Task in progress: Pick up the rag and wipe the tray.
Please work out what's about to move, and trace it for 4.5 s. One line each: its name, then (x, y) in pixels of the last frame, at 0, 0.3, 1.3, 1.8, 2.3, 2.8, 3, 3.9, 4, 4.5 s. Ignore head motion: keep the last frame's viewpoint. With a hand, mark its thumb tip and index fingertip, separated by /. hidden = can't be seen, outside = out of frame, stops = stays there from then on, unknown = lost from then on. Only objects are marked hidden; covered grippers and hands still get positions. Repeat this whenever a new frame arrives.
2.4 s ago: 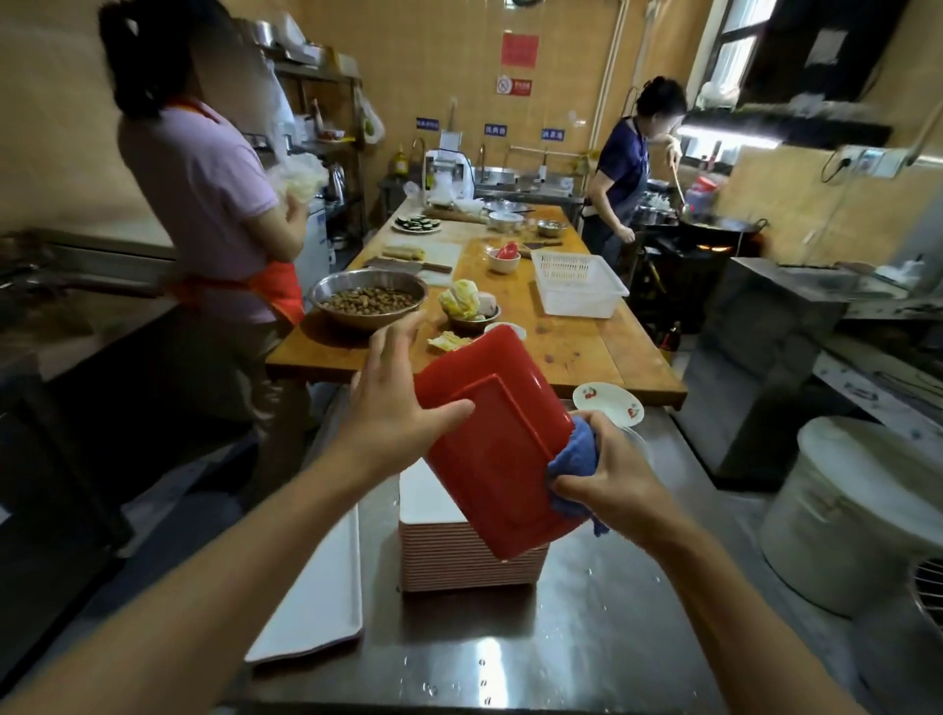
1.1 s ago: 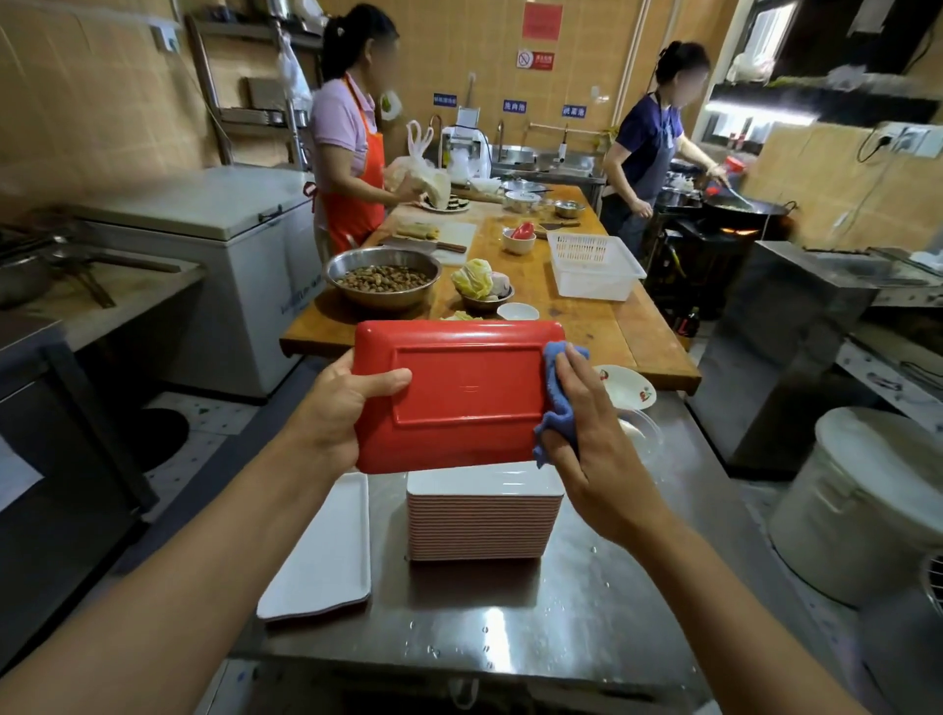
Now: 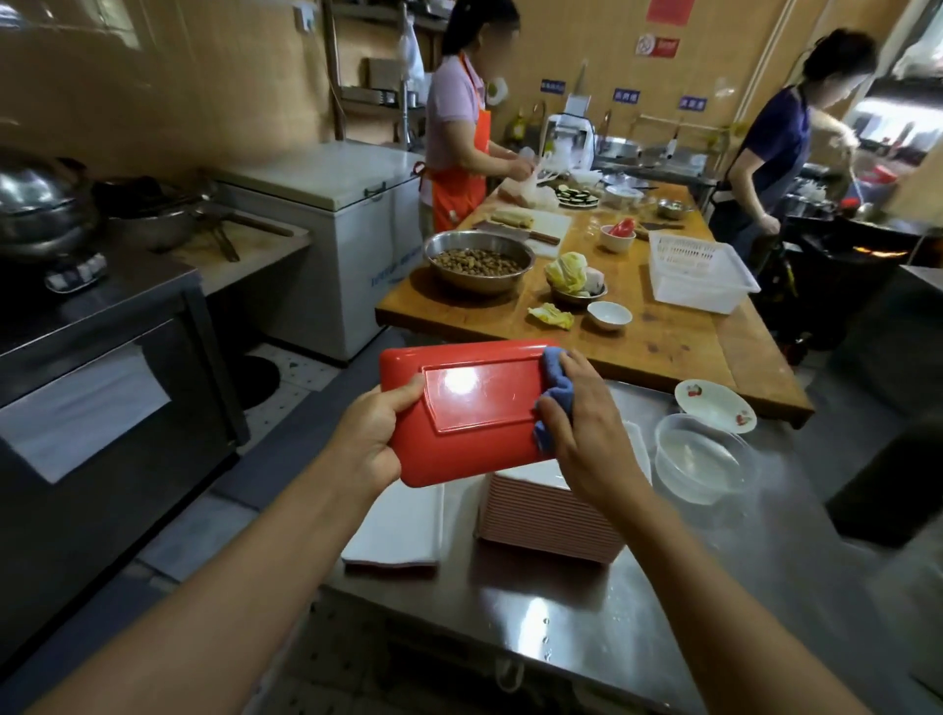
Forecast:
blue rag: (554, 395) (547, 403) (529, 453) (553, 455) (547, 415) (512, 418) (512, 442) (618, 462) (614, 444) (534, 414)
red and white rectangular tray: (474, 408) (430, 409) (392, 497) stops
left hand: (432, 377)/(434, 374) (367, 382)/(372, 380) (396, 554)/(408, 544) (414, 587)/(417, 529) (482, 443)/(473, 434) (497, 467)/(498, 426) (499, 465)/(497, 427) (491, 462)/(502, 435) stops
right hand: (541, 393)/(554, 349) (544, 390)/(536, 388) (528, 434)/(523, 432) (557, 435)/(551, 431) (543, 409)/(548, 402) (512, 426)/(511, 407) (522, 442)/(506, 435) (625, 477)/(617, 470) (620, 456)/(614, 448) (536, 430)/(532, 414)

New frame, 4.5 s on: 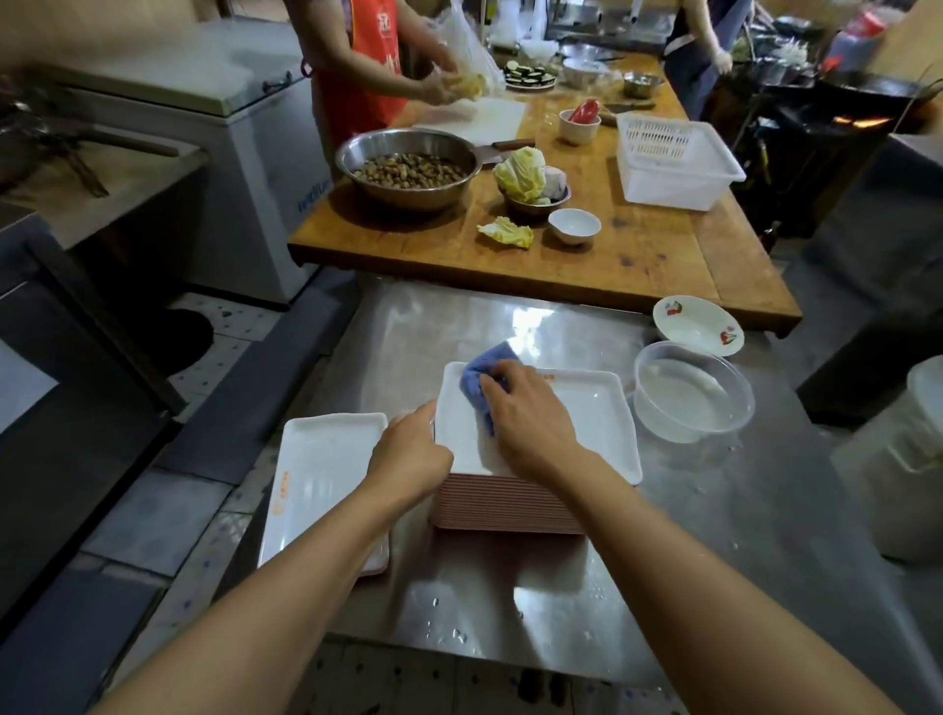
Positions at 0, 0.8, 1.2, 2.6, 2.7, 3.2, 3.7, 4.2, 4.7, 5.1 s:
blue rag: (485, 377) (485, 445) (600, 455) (722, 459) (693, 449) (490, 380) (694, 385) (773, 516) (895, 551) (713, 376)
red and white rectangular tray: (538, 422) (538, 422) (538, 422) (557, 381) (527, 415) (467, 542) (543, 511) (650, 475) (716, 541) (709, 522)
left hand: (436, 448)/(451, 401) (442, 450)/(453, 405) (429, 452)/(454, 418) (517, 366)/(516, 370) (480, 385)/(485, 392) (423, 476)/(419, 487) (481, 457)/(490, 459) (583, 440)/(589, 433) (726, 529)/(733, 403) (687, 498)/(702, 397)
right hand: (489, 399)/(483, 377) (499, 478)/(471, 450) (620, 486)/(596, 456) (715, 423)/(722, 409) (682, 418)/(691, 406) (461, 421)/(485, 343) (653, 411)/(706, 317) (703, 490)/(791, 439) (803, 573)/(847, 451) (690, 413)/(701, 264)

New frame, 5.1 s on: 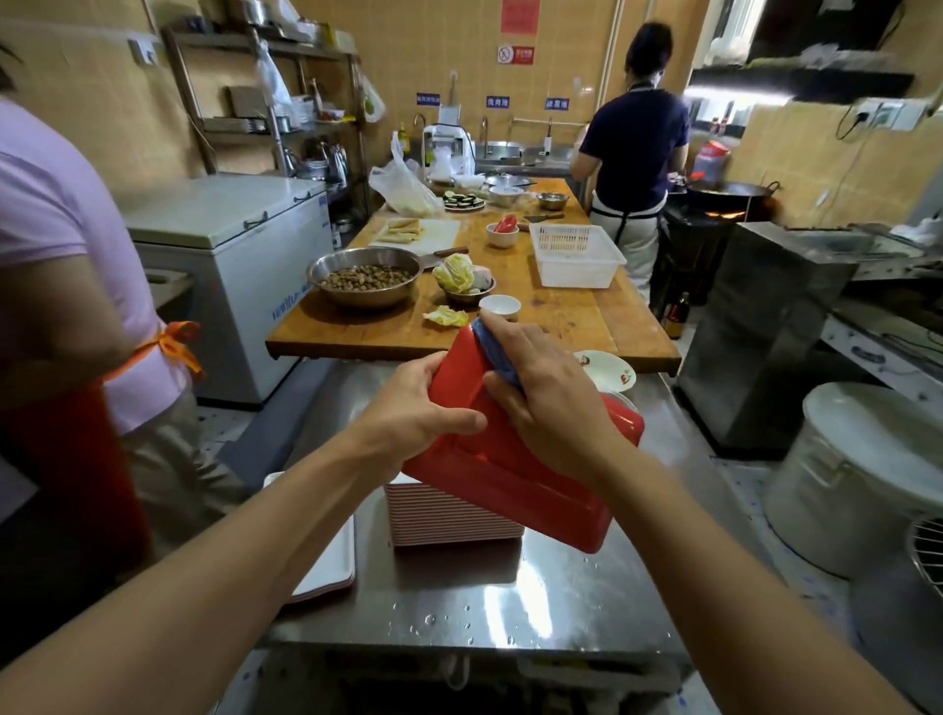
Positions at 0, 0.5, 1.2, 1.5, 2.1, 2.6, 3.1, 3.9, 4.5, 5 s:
blue rag: (495, 354) (567, 383) (460, 426) (419, 410) (479, 440) (427, 478) (419, 500) (435, 500) (444, 434) (408, 426)
red and white rectangular tray: (519, 439) (480, 421) (484, 409) (463, 411) (377, 437) (292, 465) (300, 539) (299, 521) stops
left hand: (494, 418)/(490, 364) (434, 412)/(435, 368) (425, 388)/(444, 401) (398, 390)/(427, 398) (306, 424)/(318, 417) (279, 486)/(278, 488) (285, 632)/(299, 599) (338, 555)/(321, 541) (383, 468)/(394, 435) (387, 473)/(391, 431)
right hand: (483, 371)/(482, 303) (553, 401)/(559, 350) (431, 480)/(442, 406) (411, 437)/(409, 384) (475, 413)/(469, 414) (421, 430)/(424, 449) (406, 454)/(414, 467) (419, 469)/(436, 460) (447, 438)/(442, 424) (415, 427)/(409, 420)

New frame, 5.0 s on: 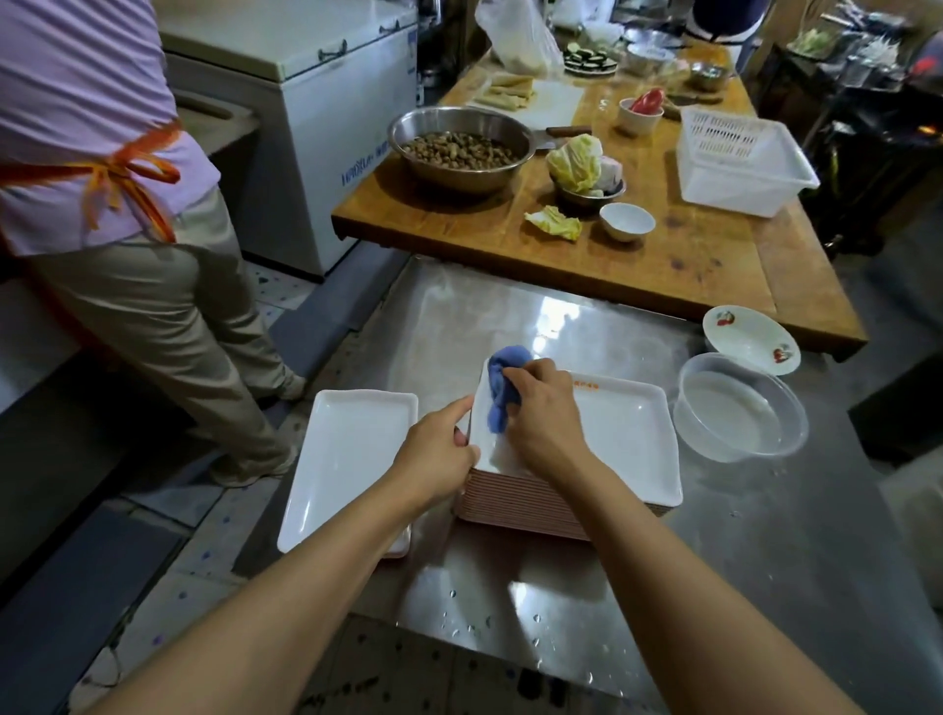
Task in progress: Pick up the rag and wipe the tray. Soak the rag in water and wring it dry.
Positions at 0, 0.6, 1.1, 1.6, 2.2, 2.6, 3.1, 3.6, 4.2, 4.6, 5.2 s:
blue rag: (505, 385) (521, 456) (583, 447) (488, 448) (576, 400) (645, 455) (516, 460) (687, 442) (775, 423) (847, 385) (822, 381)
left hand: (470, 445)/(482, 387) (467, 445)/(481, 391) (462, 447)/(478, 395) (453, 434)/(477, 405) (467, 448)/(472, 415) (464, 447)/(471, 415) (477, 443)/(474, 411) (567, 412)/(547, 387) (756, 375)/(785, 400) (910, 366)/(881, 375) (809, 365)/(829, 390)
right hand: (516, 391)/(506, 375) (527, 474)/(512, 457) (592, 447)/(581, 419) (493, 453)/(476, 433) (587, 393)/(579, 381) (651, 467)/(632, 457) (530, 483)/(519, 448) (715, 442)/(711, 372) (791, 439)/(801, 425) (857, 378)/(850, 381) (832, 357)/(810, 346)

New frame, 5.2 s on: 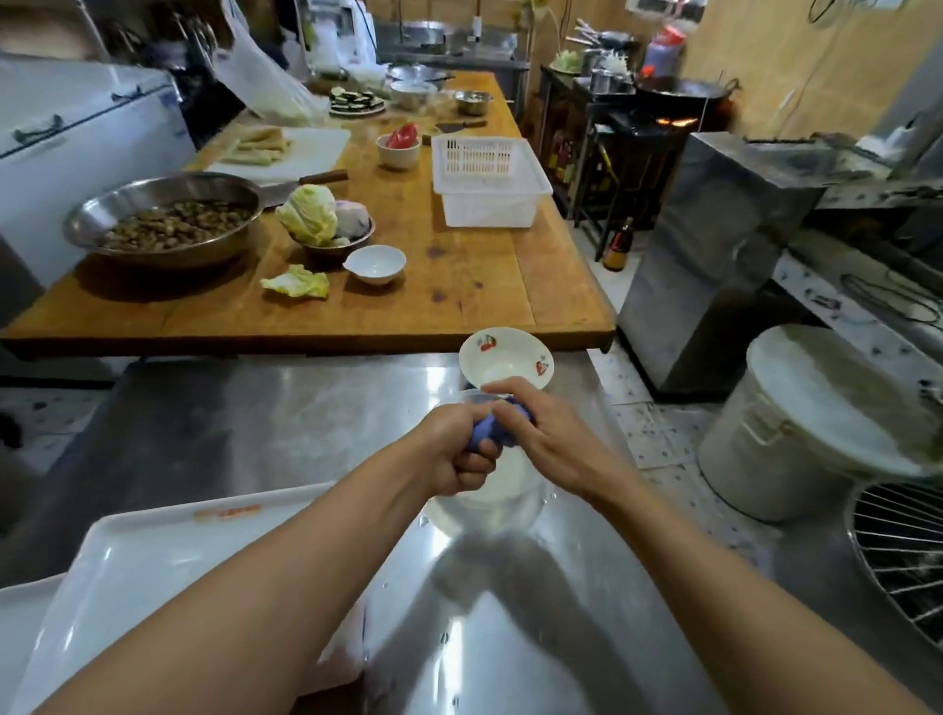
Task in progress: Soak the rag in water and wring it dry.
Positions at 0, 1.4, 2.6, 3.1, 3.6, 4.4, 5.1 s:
blue rag: (498, 425) (488, 411) (490, 402) (494, 407) (506, 413) (499, 415) (527, 428)
left hand: (492, 406)/(504, 433) (489, 408)/(489, 415) (482, 386)/(481, 409) (491, 407)/(497, 408) (503, 359)/(491, 382) (479, 371)/(477, 399) (518, 410)/(521, 405)
right hand: (493, 400)/(480, 388) (490, 400)/(480, 382) (489, 370)/(491, 393) (490, 379)/(492, 378) (492, 405)/(490, 410) (496, 388)/(488, 413) (546, 425)/(535, 384)

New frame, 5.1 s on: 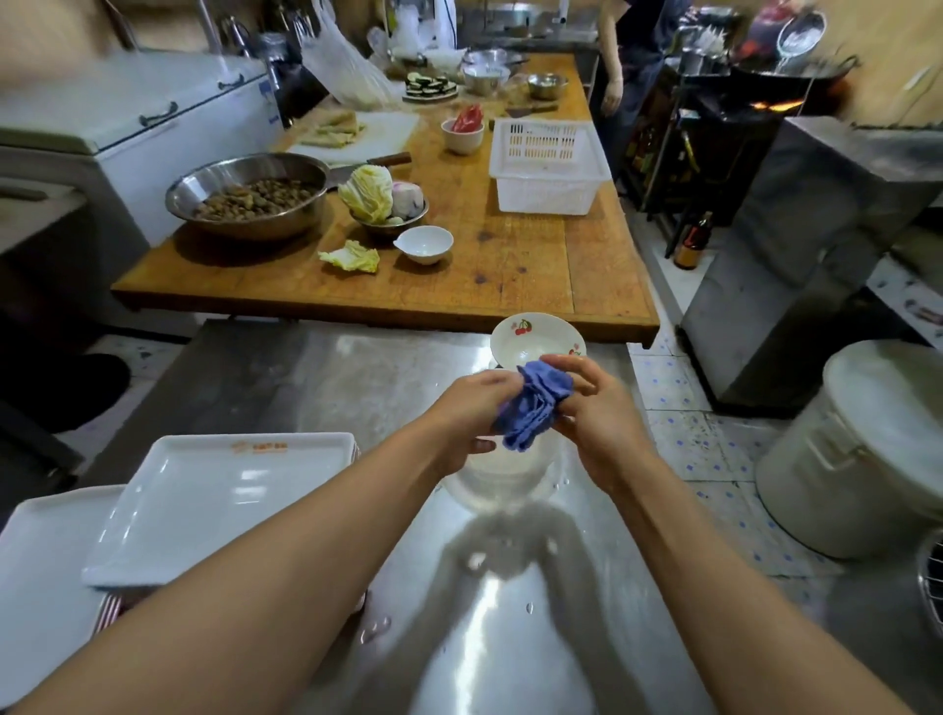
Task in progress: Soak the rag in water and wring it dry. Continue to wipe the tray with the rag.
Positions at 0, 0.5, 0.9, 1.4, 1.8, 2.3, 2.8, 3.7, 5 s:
blue rag: (532, 404) (429, 527) (248, 642) (245, 534) (279, 523) (127, 503) (254, 451) (136, 549) (363, 587)
left hand: (523, 386)/(529, 383) (409, 512)/(390, 478) (152, 623)/(173, 585) (86, 553)/(98, 514) (109, 550)/(137, 498) (88, 536)/(125, 514) (128, 536)/(130, 503) (113, 525)/(130, 498) (201, 572)/(190, 542)
right hand: (551, 404)/(543, 362) (461, 512)/(441, 488) (287, 602)/(274, 592) (242, 547)/(261, 527) (282, 561)/(296, 561) (102, 534)/(134, 511) (248, 461)/(273, 440) (121, 566)/(139, 558) (363, 554)/(352, 529)

